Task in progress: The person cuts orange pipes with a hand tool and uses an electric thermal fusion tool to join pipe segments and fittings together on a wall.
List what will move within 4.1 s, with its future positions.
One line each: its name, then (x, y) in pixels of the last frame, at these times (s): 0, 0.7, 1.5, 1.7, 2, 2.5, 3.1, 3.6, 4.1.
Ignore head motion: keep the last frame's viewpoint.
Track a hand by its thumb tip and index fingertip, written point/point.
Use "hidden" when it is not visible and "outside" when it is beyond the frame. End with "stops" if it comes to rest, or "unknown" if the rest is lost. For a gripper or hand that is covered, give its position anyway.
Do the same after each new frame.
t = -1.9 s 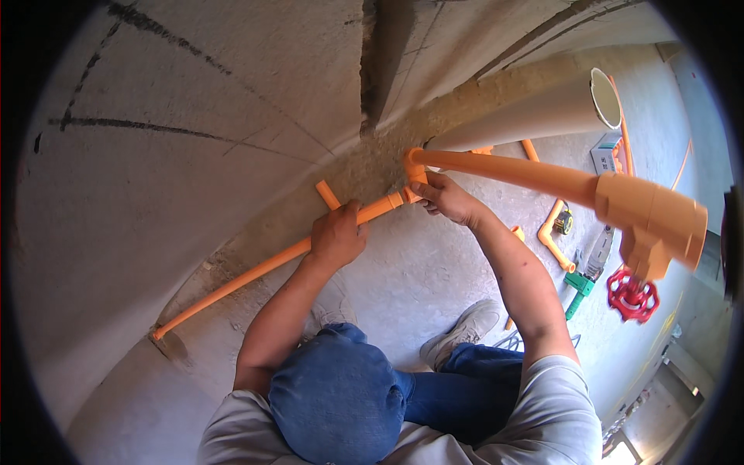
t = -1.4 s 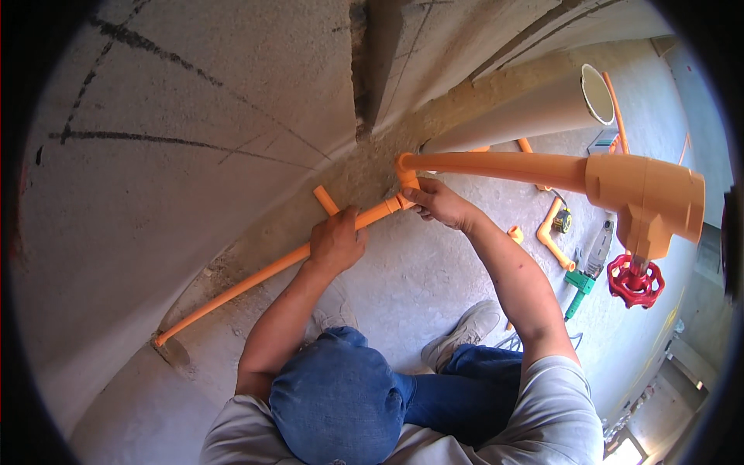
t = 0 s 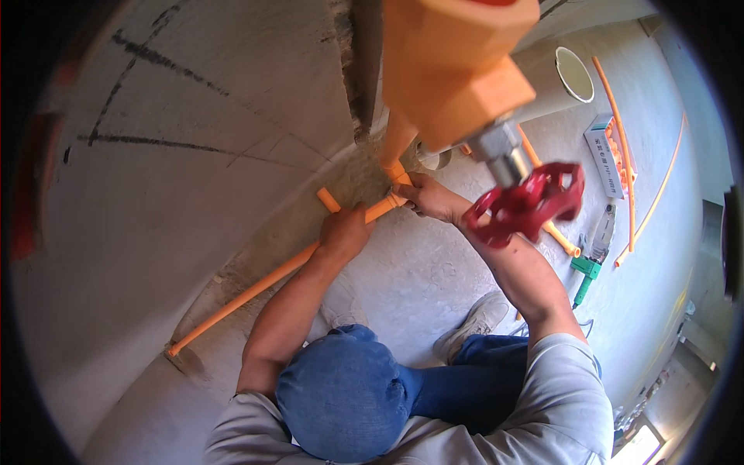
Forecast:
long orange pipe with end elbow: (281, 272) (276, 270) (276, 266) (276, 264) (273, 264) (270, 261) (266, 258) (275, 251) (248, 268)
orange pipe assembly with red-handled valve: (448, 87) (382, 99) (366, 103) (368, 108) (363, 102) (357, 102) (341, 100) (329, 96) (311, 103)
short orange pipe offcut: (331, 203) (331, 203) (331, 203) (331, 203) (331, 203) (331, 203) (333, 208) (382, 252) (383, 248)
left hand: (372, 215)/(362, 211) (362, 214)/(353, 210) (363, 211)/(352, 206) (361, 211)/(351, 204) (359, 210)/(350, 203) (354, 206)/(345, 199) (350, 233)/(341, 213) (381, 253)/(380, 237) (381, 184)/(396, 156)
right hand: (393, 187)/(393, 187) (383, 183)/(385, 184) (380, 181)/(379, 183) (378, 178)/(378, 182) (382, 173)/(382, 178) (378, 166)/(378, 172) (372, 168)/(373, 171) (368, 163)/(370, 170) (364, 161)/(375, 170)

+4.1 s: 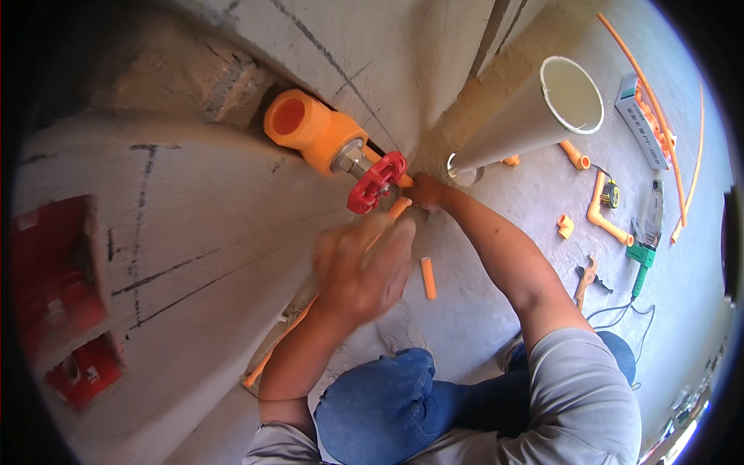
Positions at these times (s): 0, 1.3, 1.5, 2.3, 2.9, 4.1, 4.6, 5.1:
long orange pipe with end elbow: (307, 308) (325, 289) (327, 286) (331, 283) (320, 290) (381, 223) (377, 221) (286, 330)
orange pipe assembly with red-handled valve: (332, 142) (325, 140) (325, 140) (348, 124) (340, 124) (319, 150) (309, 153) (324, 149)
left hand: (398, 240)/(402, 217) (298, 183)/(300, 128) (301, 183)/(303, 129) (309, 187)/(314, 132) (377, 241)/(364, 233) (379, 236)/(363, 235) stops
right hand: (398, 188)/(412, 193) (395, 178)/(409, 184) (395, 179)/(412, 181) (407, 181)/(412, 178) (402, 180)/(410, 182) stops

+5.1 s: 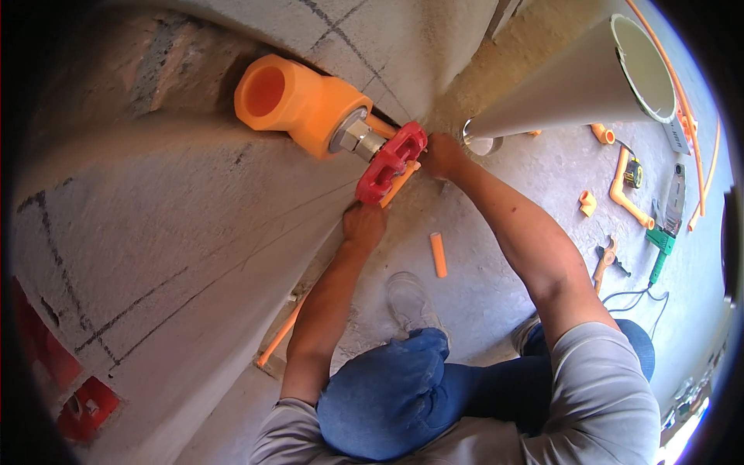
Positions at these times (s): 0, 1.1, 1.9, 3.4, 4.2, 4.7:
long orange pipe with end elbow: (298, 308) (320, 279) (307, 298) (317, 291) stops
orange pipe assembly with red-handled valve: (330, 116) (329, 112) (330, 107) (336, 103) (359, 89) (355, 101)
left hand: (392, 205)/(374, 205) (391, 204)/(373, 200) (379, 237)/(364, 212) (294, 173)/(281, 122) (343, 105)/(405, 74) (338, 115)/(401, 83)
right hand: (411, 151)/(426, 153) (412, 152)/(425, 151) (412, 147)/(424, 145) (366, 61)/(359, 104) (428, 27)/(393, 55) (535, 50)/(481, 35)

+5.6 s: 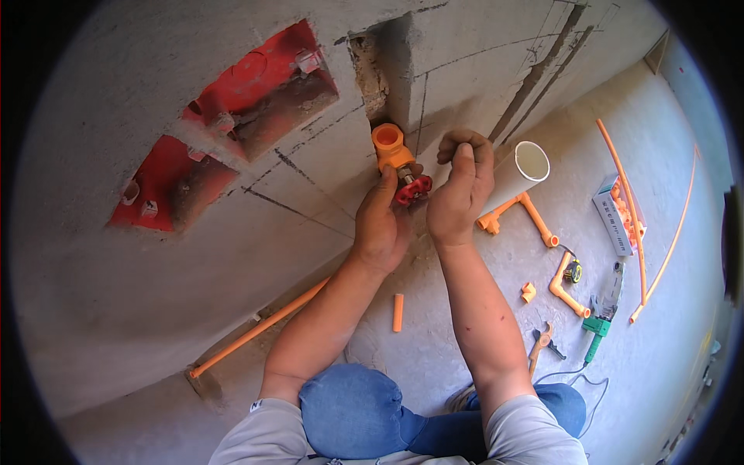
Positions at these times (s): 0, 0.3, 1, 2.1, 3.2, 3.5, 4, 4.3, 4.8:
orange pipe assembly with red-handled valve: (396, 160) (395, 158) (392, 159) (401, 171) (404, 160) (402, 163) (390, 177) (389, 176) (385, 170)
left hand: (380, 164)/(408, 158) (381, 158)/(411, 155) (367, 173)/(403, 163) (369, 182)/(397, 180) (366, 271)/(359, 252) (361, 271)/(353, 260) stops
right hand: (460, 145)/(445, 135) (459, 149)/(441, 141) (389, 183)/(415, 155) (389, 177)/(415, 161) (413, 229)/(415, 223) (405, 227)/(410, 222) (400, 231)/(405, 227) stops

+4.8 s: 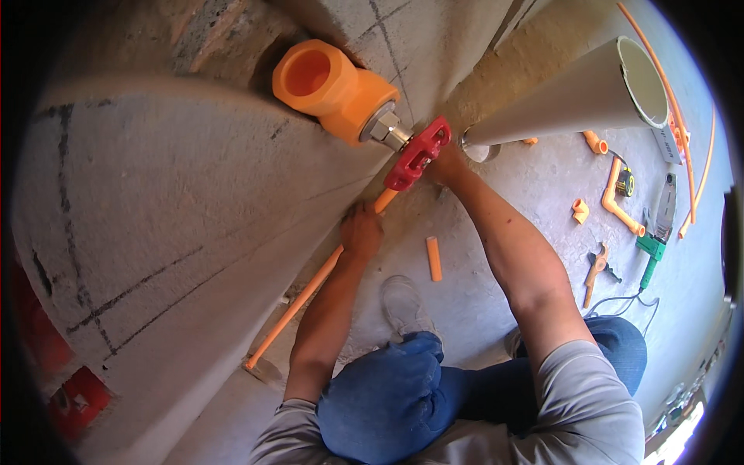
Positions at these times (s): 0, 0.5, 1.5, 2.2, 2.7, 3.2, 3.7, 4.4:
orange pipe assembly with red-handled valve: (358, 107) (353, 104) (343, 104) (356, 110) stops
left hand: (382, 211)/(371, 208) (383, 207)/(371, 205) (365, 229)/(352, 227) (385, 228)/(369, 218) (371, 316)/(366, 317) unknown
right hand: (413, 154)/(418, 148) (412, 151)/(418, 146) (418, 158)/(419, 150) (437, 162)/(439, 147) (470, 217)/(468, 201) (489, 275)/(471, 250) (470, 276)/(446, 244) (451, 262)/(434, 226)

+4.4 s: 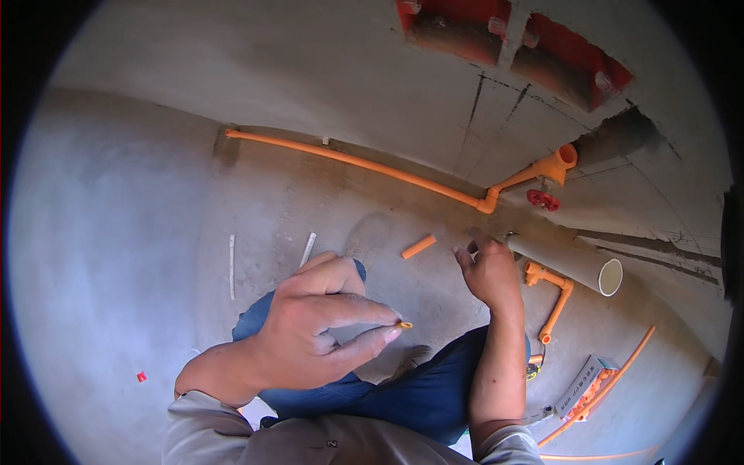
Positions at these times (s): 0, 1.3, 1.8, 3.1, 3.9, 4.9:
cigarette: (402, 325) (420, 282) (407, 341) (432, 380) (429, 302) hidden
left hand: (383, 332)/(392, 316) (413, 280)/(411, 270) (385, 349)/(382, 343) (414, 381)/(422, 376) (430, 294)/(427, 293) outside/(525, 440)
right hand: (458, 250)/(471, 231) (444, 236)/(457, 220) (447, 240)/(461, 223) (452, 245)/(466, 230) (479, 244)/(496, 228) (467, 242)/(484, 229)

